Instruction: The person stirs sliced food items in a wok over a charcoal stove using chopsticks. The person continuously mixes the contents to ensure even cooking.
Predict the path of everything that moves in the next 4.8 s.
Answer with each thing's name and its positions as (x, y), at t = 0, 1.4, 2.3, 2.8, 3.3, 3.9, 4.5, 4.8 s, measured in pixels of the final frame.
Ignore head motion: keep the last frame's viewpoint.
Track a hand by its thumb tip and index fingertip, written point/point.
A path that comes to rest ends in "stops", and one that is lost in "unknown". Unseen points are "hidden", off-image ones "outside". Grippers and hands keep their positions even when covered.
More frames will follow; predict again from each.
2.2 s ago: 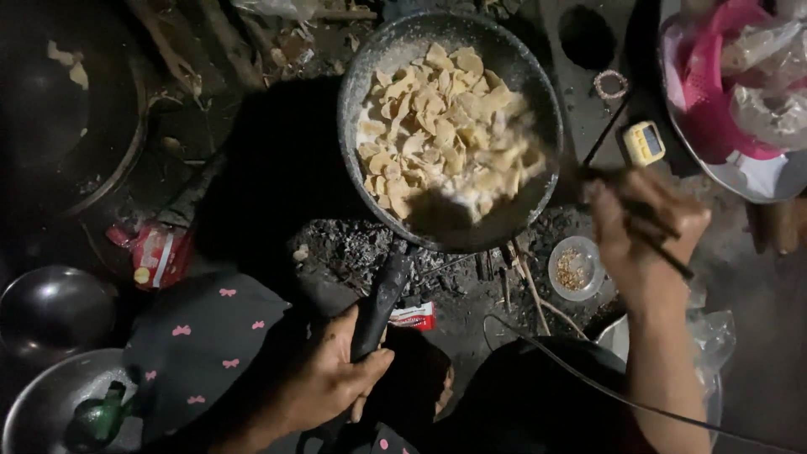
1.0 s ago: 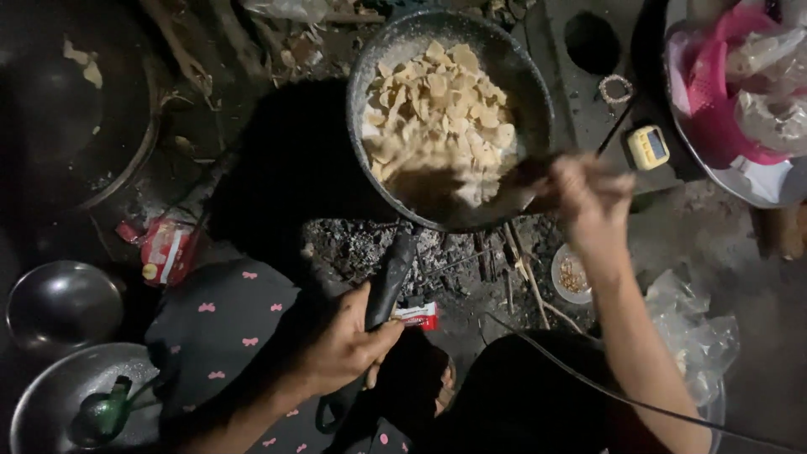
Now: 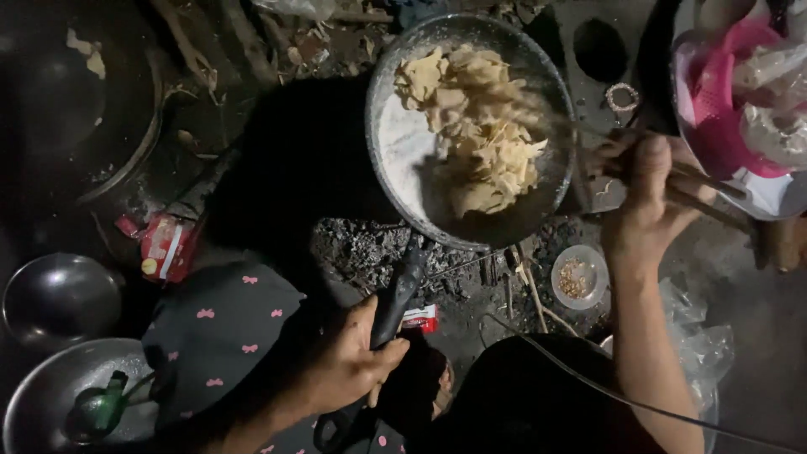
speckled frying pan with food slices: (470, 134) (462, 140) (461, 137) (453, 136) (466, 143) (464, 142) (470, 141) (475, 140)
pair of long wooden chopsticks: (630, 158) (595, 206) (586, 207) (570, 256) (631, 196) (554, 264) (484, 260) (568, 217)
left hand: (410, 344)/(407, 325) (406, 347)/(409, 324) (406, 345)/(402, 329) (406, 343)/(409, 305) (406, 353)/(405, 320) (406, 356)/(397, 345) (401, 372)/(407, 352) (391, 385)/(399, 353)
right hand: (647, 143)/(632, 144) (605, 201)/(593, 212) (619, 192)/(607, 205) (590, 239)/(558, 228) (638, 185)/(621, 187) (563, 238)/(549, 269) (474, 254)/(472, 247) (603, 221)/(582, 226)

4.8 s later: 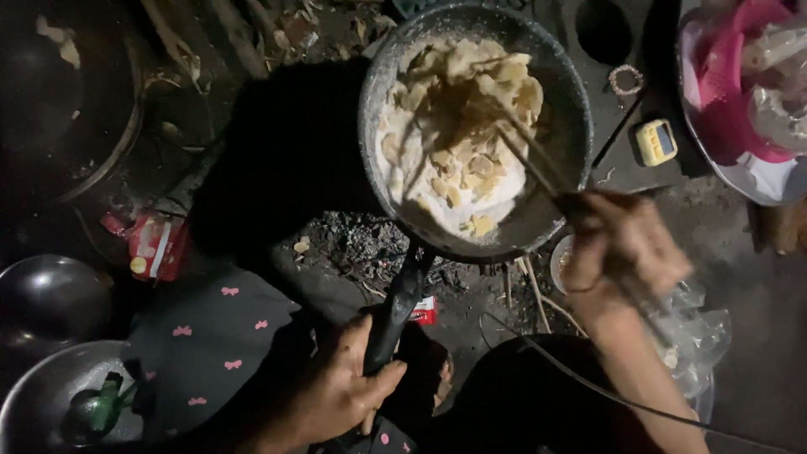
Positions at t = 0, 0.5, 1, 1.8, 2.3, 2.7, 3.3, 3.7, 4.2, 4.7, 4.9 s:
speckled frying pan with food slices: (475, 132) (461, 137) (486, 145) (491, 176) (491, 128) (465, 163) (470, 187) (469, 179) stops
pair of long wooden chopsticks: (574, 217) (559, 217) (679, 205) (778, 263) (770, 298) (618, 205) (620, 209) (590, 220) (672, 223) (642, 226) (583, 226)
left hand: (391, 387)/(398, 354) (378, 390)/(397, 373) (412, 390)/(412, 370) (416, 382)/(394, 388) (426, 323)/(409, 320) (418, 363)/(411, 357) (420, 393)/(414, 384) (420, 401)/(423, 361) (421, 401)/(411, 391) (402, 407)/(399, 379) (418, 404)/(385, 359)
right hand: (612, 222)/(589, 225) (573, 199)/(556, 204) (684, 180)/(654, 188) outside/(804, 292) outside/(785, 312) (653, 201)/(628, 214) (642, 193)/(627, 196) (616, 216)/(580, 210) (699, 218)/(674, 207) (661, 217)/(663, 221) (608, 221)/(591, 230)

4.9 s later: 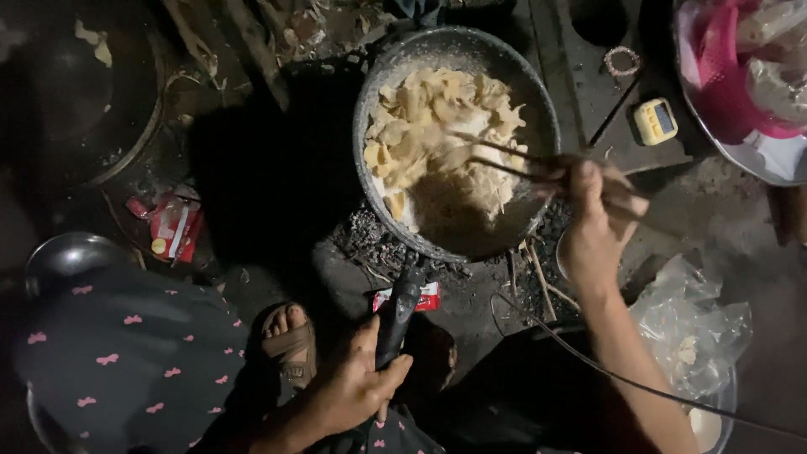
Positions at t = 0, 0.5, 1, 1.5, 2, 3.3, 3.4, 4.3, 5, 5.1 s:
speckled frying pan with food slices: (456, 145) (460, 150) (463, 151) (473, 158) (463, 149) (474, 164) (473, 163) stops
pair of long wooden chopsticks: (561, 177) (622, 146) (534, 212) (604, 143) (581, 202) (529, 169) (540, 156) (555, 201) (608, 201) (567, 191)
left hand: (409, 363)/(381, 327) (401, 381)/(389, 334) (400, 393)/(399, 356) (392, 397)/(399, 365) (405, 371)/(386, 333) (399, 407)/(388, 357) (401, 404)/(389, 353) (395, 400)/(408, 381) (389, 397)/(407, 383) (385, 403)/(407, 383)
right hand: (583, 168)/(570, 181) (653, 145)/(644, 145) (563, 197)/(548, 198) (630, 143)/(618, 142) (593, 195)/(583, 207) (547, 152)/(542, 170) (576, 150)/(575, 151) (558, 190)/(552, 211) (614, 178)/(602, 193) (589, 177)/(574, 202)

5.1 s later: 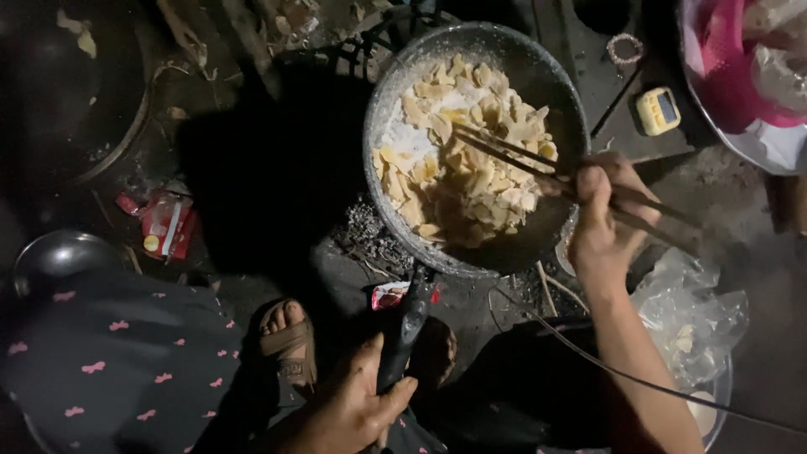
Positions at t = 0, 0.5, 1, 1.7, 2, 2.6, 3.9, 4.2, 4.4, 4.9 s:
speckled frying pan with food slices: (477, 150) (471, 149) (476, 150) (477, 155) (478, 157) (465, 147) (450, 137) (449, 136) (455, 136) (465, 144)
pair of long wooden chopsticks: (574, 185) (537, 241) (515, 222) (565, 220) (577, 179) (561, 186) (580, 222) (624, 200) (633, 207) (553, 215)
left hand: (386, 400)/(409, 380) (384, 406)/(411, 389) (398, 404)/(402, 368) (384, 402)/(410, 385) (381, 403)/(410, 386) (393, 396)/(397, 363) (396, 372)/(391, 338) (402, 362)/(381, 325) (403, 378)/(374, 326) (407, 373)/(375, 330)
right hand: (597, 171)/(581, 197) (541, 231)/(528, 244) (556, 223)/(550, 228) (579, 214)/(577, 240) (588, 172)/(579, 186) (580, 173)/(560, 195) (577, 219)/(566, 222) (698, 201)/(618, 185) (615, 186)/(614, 184) (547, 196)/(551, 213)

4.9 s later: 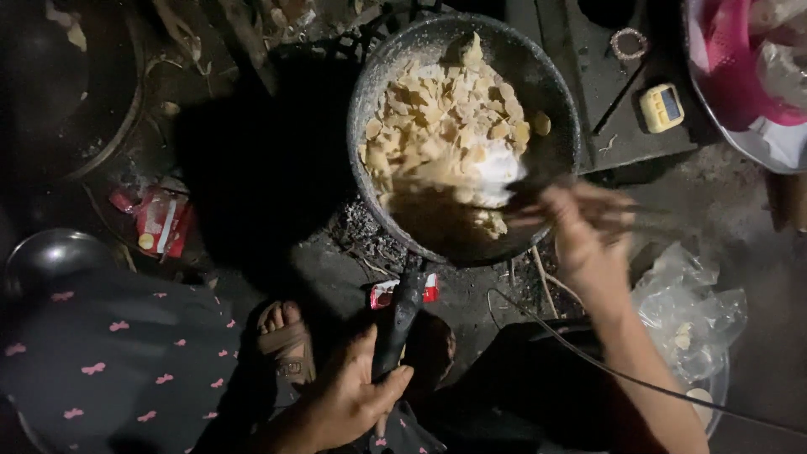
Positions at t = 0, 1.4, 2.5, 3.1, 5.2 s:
speckled frying pan with food slices: (464, 140) (459, 142) (475, 150) (473, 147) (445, 134)
pair of long wooden chopsticks: (555, 214) (598, 246) (560, 195) (656, 170) (550, 228)
left hand: (406, 374)/(373, 329) (402, 392)/(378, 335) (395, 397)/(405, 372) (391, 402)/(405, 376) (398, 367)/(374, 325)
right hand: (549, 195)/(553, 212) (564, 225)/(561, 245) (556, 183)/(531, 173) (659, 150)/(650, 163) (592, 222)/(602, 255)

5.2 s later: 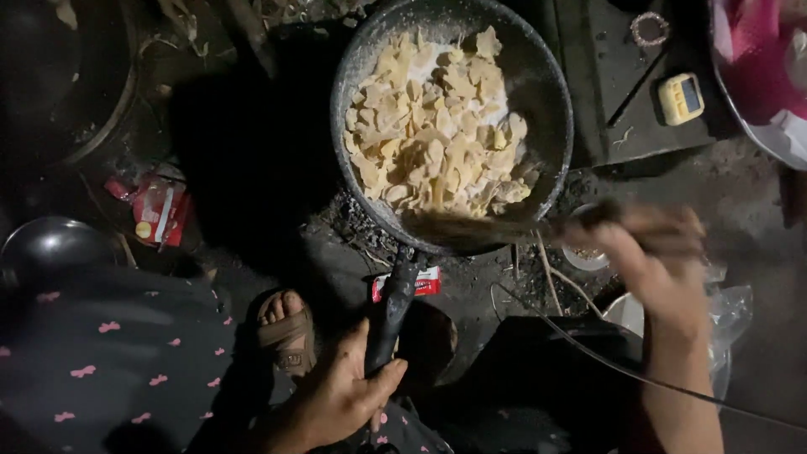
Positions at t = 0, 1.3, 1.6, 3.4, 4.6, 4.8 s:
speckled frying pan with food slices: (451, 126) (467, 135) (478, 84) (448, 46) stops
pair of long wooden chopsticks: (561, 230) (621, 167) (704, 151) (539, 115) (520, 104) (496, 99)
left hand: (400, 369)/(376, 323) (410, 380)/(392, 340) (421, 312)/(407, 307) (431, 271)/(406, 277) (431, 271)/(410, 266) (430, 267)/(403, 262)
right hand: (607, 224)/(616, 259) (626, 151)/(617, 169) (738, 149)/(705, 139) (590, 106)/(554, 90) (559, 100)/(519, 103) (535, 96)/(525, 98)

